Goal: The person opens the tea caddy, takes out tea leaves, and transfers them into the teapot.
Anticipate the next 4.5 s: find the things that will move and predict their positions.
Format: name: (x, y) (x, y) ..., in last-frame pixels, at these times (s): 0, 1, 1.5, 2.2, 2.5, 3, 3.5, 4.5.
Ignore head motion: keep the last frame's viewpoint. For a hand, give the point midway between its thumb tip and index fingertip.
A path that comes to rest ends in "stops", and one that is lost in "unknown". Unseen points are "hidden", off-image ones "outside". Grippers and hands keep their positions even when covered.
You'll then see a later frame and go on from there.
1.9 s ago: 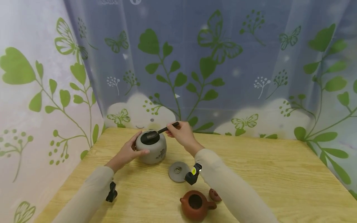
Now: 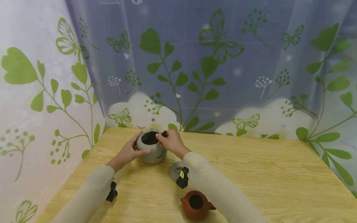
black tea scoop: (160, 136) (161, 138) (162, 137) (164, 137) (167, 137) (172, 139) (182, 146) (208, 178)
right hand: (158, 137) (165, 133) (168, 131) (172, 131) (174, 132) (180, 134) (191, 140) (213, 167)

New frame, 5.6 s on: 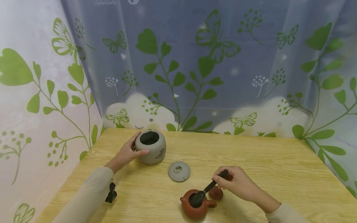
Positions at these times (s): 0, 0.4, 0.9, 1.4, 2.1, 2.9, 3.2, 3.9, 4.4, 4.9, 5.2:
black tea scoop: (210, 186) (207, 189) (209, 186) (209, 178) (199, 160) (185, 145) (178, 137) (167, 126) (162, 128) (160, 132) (160, 133)
right hand: (212, 176) (209, 180) (211, 177) (212, 167) (205, 152) (191, 138) (186, 131) (173, 122) (167, 123) (162, 128) (160, 129)

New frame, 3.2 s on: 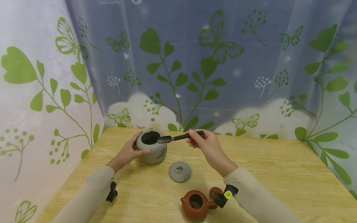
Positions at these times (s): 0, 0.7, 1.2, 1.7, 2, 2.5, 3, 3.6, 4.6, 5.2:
black tea scoop: (180, 137) (168, 126) (164, 128) (161, 132) (161, 133) stops
right hand: (188, 131) (174, 122) (169, 123) (164, 128) (161, 129) (159, 131) (158, 135) (158, 136) (163, 132) (167, 129)

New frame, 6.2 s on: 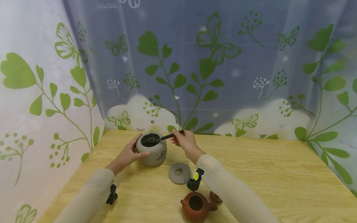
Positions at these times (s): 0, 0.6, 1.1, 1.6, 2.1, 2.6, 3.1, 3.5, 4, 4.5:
black tea scoop: (166, 137) (171, 139) (178, 145) (188, 155) (205, 165) (214, 183) (213, 188) (213, 189) (209, 189) (209, 188)
right hand: (173, 131) (178, 133) (185, 139) (195, 147) (210, 156) (217, 172) (216, 176) (215, 177) (208, 177) (207, 177)

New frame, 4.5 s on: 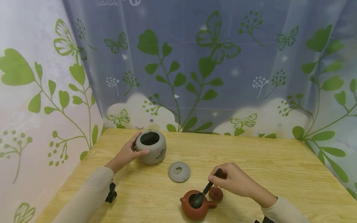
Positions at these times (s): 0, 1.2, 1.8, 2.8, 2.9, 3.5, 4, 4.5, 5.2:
black tea scoop: (209, 186) (212, 163) (209, 163) (205, 165) stops
right hand: (207, 176) (216, 158) (213, 159) (208, 163) (208, 164) (208, 166) (207, 165) (210, 163) (213, 179)

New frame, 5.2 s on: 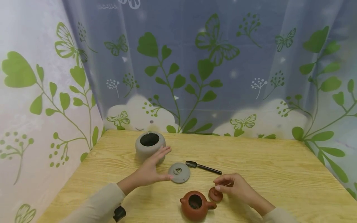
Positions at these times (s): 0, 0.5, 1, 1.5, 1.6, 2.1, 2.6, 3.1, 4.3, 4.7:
small red clay teapot lid: (215, 195) (215, 195) (214, 195) (214, 195) (214, 195) (212, 189) (200, 196) (195, 201) stops
left hand: (173, 159) (191, 183) (193, 195) (193, 195) (193, 195) (193, 194) (193, 195) (193, 195) (189, 185) (175, 162)
right hand: (213, 180) (211, 187) (211, 189) (211, 189) (211, 189) (208, 183) (197, 189) (192, 195) (193, 179) (192, 159)

